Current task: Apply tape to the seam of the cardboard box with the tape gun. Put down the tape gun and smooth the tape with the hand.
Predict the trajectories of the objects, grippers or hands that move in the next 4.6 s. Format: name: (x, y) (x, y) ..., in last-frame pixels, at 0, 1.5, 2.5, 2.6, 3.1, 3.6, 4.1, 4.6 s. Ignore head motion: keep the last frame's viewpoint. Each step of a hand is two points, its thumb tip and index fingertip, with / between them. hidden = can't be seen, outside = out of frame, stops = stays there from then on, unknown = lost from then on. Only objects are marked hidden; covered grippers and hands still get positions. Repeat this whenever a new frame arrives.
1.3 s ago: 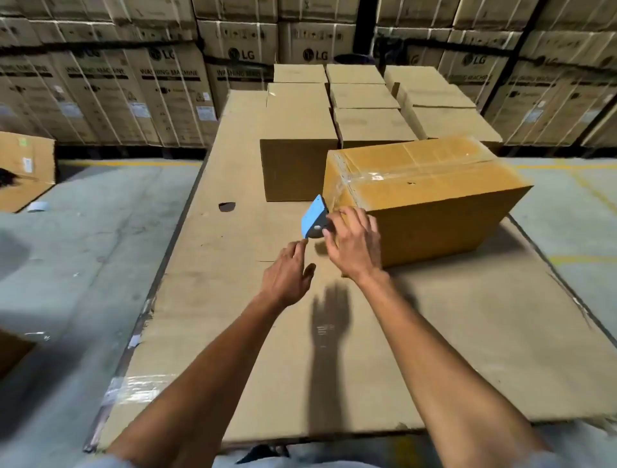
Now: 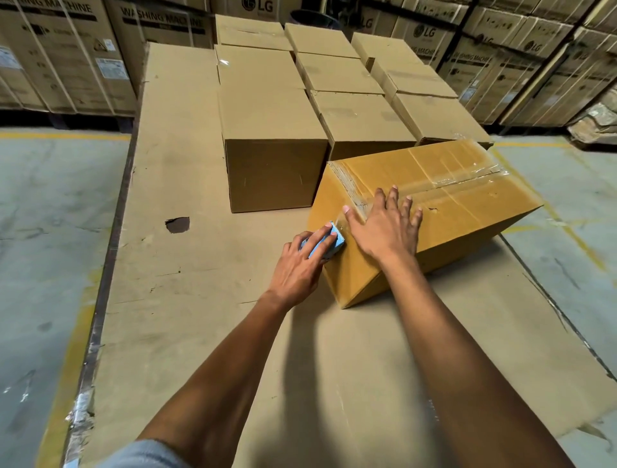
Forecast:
blue tape gun with tape roll: (330, 241) (333, 238) (312, 248) (309, 249) (292, 261) (278, 271) (262, 280) (263, 272)
left hand: (320, 262)/(331, 232) (327, 255)/(336, 230) (307, 264)/(310, 238) (305, 263)/(306, 237) (287, 271)/(290, 236) (297, 301)/(284, 253) (255, 297)/(260, 284) (263, 272)/(262, 253)
right hand: (349, 204)/(386, 186) (341, 232)/(380, 183) (342, 211)/(363, 175) (324, 232)/(323, 191) (295, 256)/(295, 219) (289, 261)/(288, 267) (269, 271)/(275, 281) (284, 258)/(282, 267)

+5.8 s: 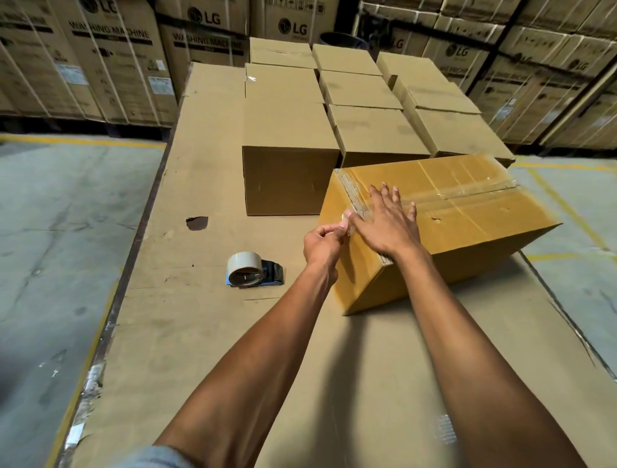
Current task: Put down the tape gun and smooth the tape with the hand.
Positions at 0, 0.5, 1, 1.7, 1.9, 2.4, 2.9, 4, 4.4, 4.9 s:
yellow-brown taped cardboard box: (432, 224) (432, 224) (432, 224) (432, 224) (432, 224) (432, 224) (433, 225) (424, 248) stops
left hand: (347, 227)/(343, 230) (339, 242)/(313, 242) (363, 233)/(345, 218) (362, 231)/(347, 219) (361, 229)/(346, 214) (358, 232)/(351, 216) (365, 237)/(356, 216) (399, 274)/(392, 250) (391, 289)/(396, 253) (395, 278)/(400, 260)
right hand: (350, 209)/(375, 183) (345, 215)/(374, 182) (372, 220)/(366, 198) (369, 221)/(368, 198) (372, 222)/(365, 203) (369, 220)/(363, 198) (366, 222)/(361, 197) (406, 279)/(423, 254) (397, 299)/(424, 258) (403, 287)/(420, 266)

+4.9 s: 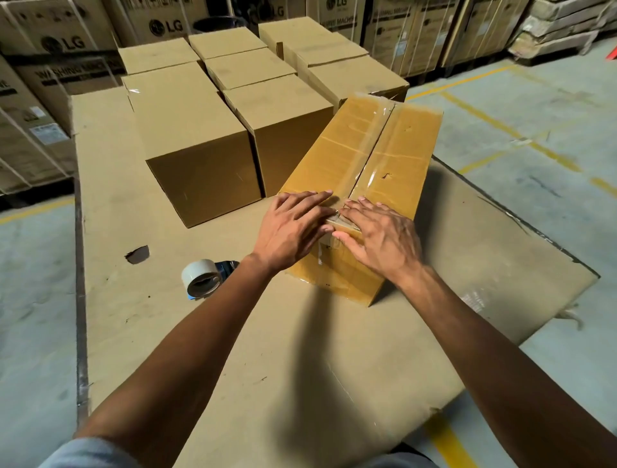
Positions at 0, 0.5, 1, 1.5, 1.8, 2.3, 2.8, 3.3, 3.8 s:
left hand: (330, 225)/(330, 208) (333, 230)/(338, 202) (331, 237)/(338, 202) (335, 240)/(338, 204) (333, 228)/(337, 201) (332, 226)/(336, 200) (328, 223)/(335, 200) (331, 240)/(334, 201) (277, 208)/(274, 175)
right hand: (338, 230)/(348, 207) (339, 236)/(355, 200) (340, 239)/(350, 195) (341, 239)/(350, 196) (339, 229)/(350, 195) (339, 223)/(349, 198) (337, 222)/(349, 198) (336, 238)/(349, 196) (279, 227)/(283, 196)

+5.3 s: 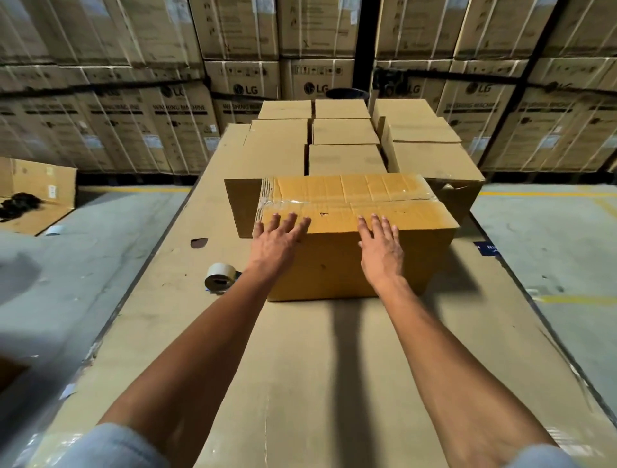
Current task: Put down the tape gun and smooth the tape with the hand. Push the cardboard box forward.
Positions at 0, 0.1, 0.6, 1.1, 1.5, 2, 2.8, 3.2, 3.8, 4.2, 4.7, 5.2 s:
blue tape gun with tape roll: (222, 279) (222, 279) (222, 279) (226, 278) (229, 278) (209, 281) (211, 281) (209, 279) (208, 278) (202, 276) stops
left hand: (294, 240)/(306, 212) (292, 238)/(306, 208) (256, 248)/(261, 218) (214, 279)/(216, 263) (218, 276)/(219, 262) (192, 279)/(197, 264) (205, 274)/(207, 266) (197, 271)/(203, 265) (208, 269)/(197, 257) (196, 262)/(189, 261) (206, 266)/(195, 260) (202, 264)/(195, 258)
right hand: (367, 242)/(364, 213) (367, 243)/(362, 210) (327, 254)/(324, 227) (241, 285)/(243, 278) (246, 276)/(252, 281) (227, 283)/(232, 289) (233, 284)/(234, 287) (232, 290)/(229, 293) (233, 286)/(233, 286) (238, 283)/(235, 281) (242, 283)/(240, 280) (248, 286)/(240, 284)

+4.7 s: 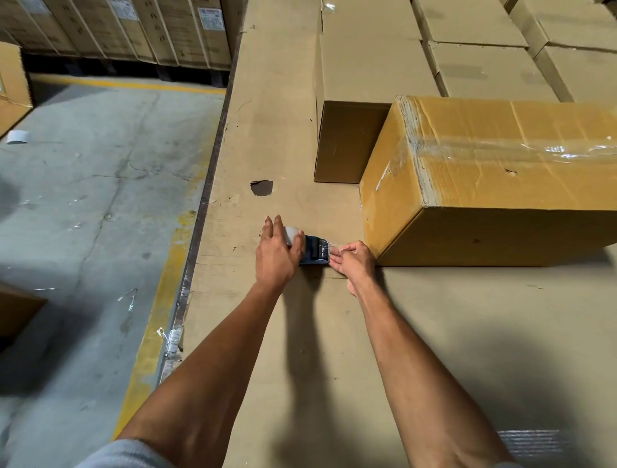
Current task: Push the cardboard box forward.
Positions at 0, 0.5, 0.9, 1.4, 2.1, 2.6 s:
blue tape gun with tape roll: (307, 247) (304, 248) (307, 250) (311, 220) (318, 235) (318, 235)
left hand: (299, 232)/(276, 219) (296, 231)/(276, 217) (303, 263)/(296, 222) (290, 230)/(305, 201) (312, 217)/(312, 193) (428, 242)/(440, 194)
right hand: (341, 252)/(342, 251) (350, 256)/(341, 254) (340, 256)/(338, 251) (338, 233)/(340, 229) (361, 212)/(352, 196) (476, 231)/(487, 194)

